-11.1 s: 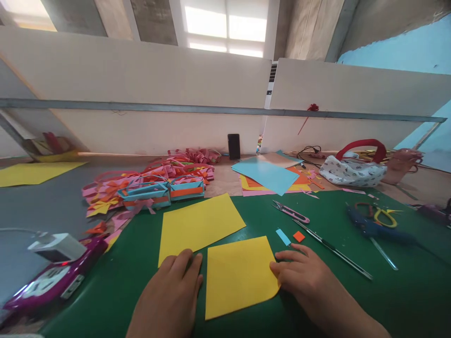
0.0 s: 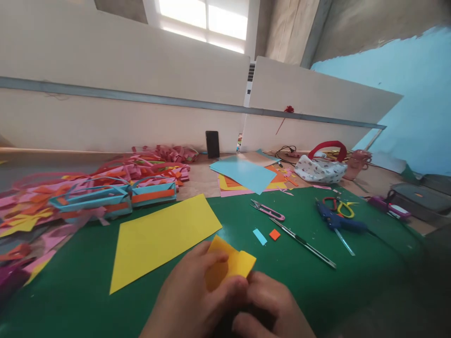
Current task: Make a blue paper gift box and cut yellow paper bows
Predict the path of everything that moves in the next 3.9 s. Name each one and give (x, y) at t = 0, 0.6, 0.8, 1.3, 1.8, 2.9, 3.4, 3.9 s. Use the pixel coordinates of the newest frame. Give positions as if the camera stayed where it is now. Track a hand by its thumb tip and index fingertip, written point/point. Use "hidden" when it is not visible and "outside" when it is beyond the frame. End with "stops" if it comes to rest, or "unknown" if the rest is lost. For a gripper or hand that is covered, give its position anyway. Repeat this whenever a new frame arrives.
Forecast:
small folded yellow paper: (230, 264) (237, 296) (233, 290) (229, 261) (223, 275) (218, 276) (218, 277) (223, 265)
long metal craft knife: (301, 240) (301, 240) (298, 253) (279, 265) (269, 269) (267, 276) (257, 286) (254, 277)
left hand: (241, 269)/(233, 264) (229, 310)/(242, 287) (224, 307)/(246, 285) (231, 259)/(232, 276) (213, 258)/(236, 240) (229, 303)/(241, 277) (227, 305)/(242, 276) (226, 288)/(241, 267)
right hand: (235, 317)/(221, 313) (318, 250)/(301, 238) (313, 261)/(294, 252) (298, 269)/(280, 263) (285, 266)/(272, 269) (281, 280)/(266, 280) (266, 295)/(254, 294) (273, 275)/(253, 278)

